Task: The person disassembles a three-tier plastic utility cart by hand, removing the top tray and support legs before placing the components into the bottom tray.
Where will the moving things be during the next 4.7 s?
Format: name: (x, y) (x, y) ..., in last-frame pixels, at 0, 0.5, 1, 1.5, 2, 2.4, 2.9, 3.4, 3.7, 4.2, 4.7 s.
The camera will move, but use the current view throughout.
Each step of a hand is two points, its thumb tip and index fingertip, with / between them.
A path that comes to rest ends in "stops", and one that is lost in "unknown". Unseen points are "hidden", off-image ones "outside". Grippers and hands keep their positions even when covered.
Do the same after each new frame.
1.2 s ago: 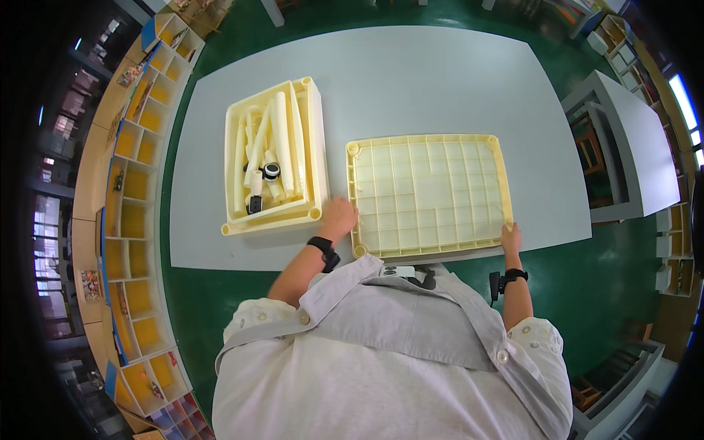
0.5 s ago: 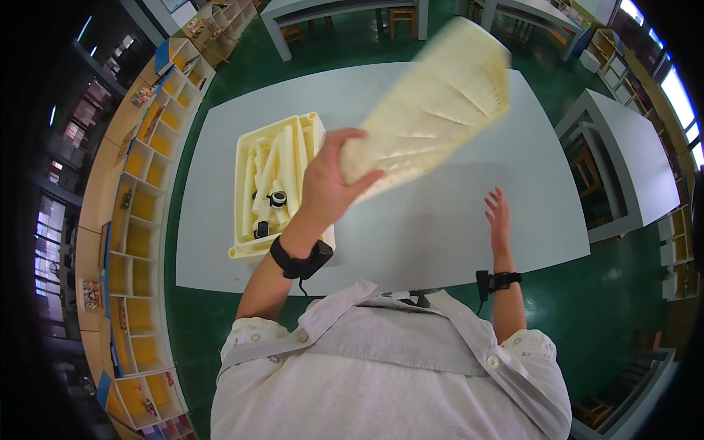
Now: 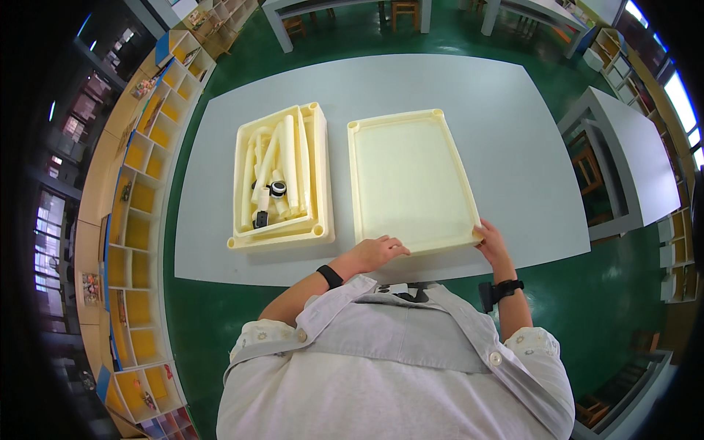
shallow cream plastic tray: (410, 179) (410, 189) (404, 186) (407, 191) (426, 172) (451, 162) (450, 177) (403, 170) (403, 170) (403, 170) hidden
nested cream bins holding tubes and casters: (279, 176) (279, 176) (279, 176) (278, 174) (282, 177) (281, 180) (286, 177) (277, 176) (282, 177) (280, 170) (399, 163)
left hand: (391, 258)/(405, 250) (322, 250)/(325, 244) (241, 233)/(237, 228) (244, 234)/(237, 226) (242, 236)/(235, 228) (239, 236)/(232, 228) (247, 236)/(241, 229) (254, 242)/(247, 233) (253, 229)/(252, 225) (247, 215)/(248, 208) (340, 199)/(340, 189)
right hand: (478, 224)/(472, 218) (471, 244)/(473, 236) (354, 206)/(355, 197) (397, 272)/(394, 247) (430, 251)/(441, 242) (401, 170)/(405, 159) (435, 262)/(442, 236) (344, 214)/(351, 201) (328, 196)/(334, 191) (333, 197)/(337, 186) (451, 202)/(449, 190)

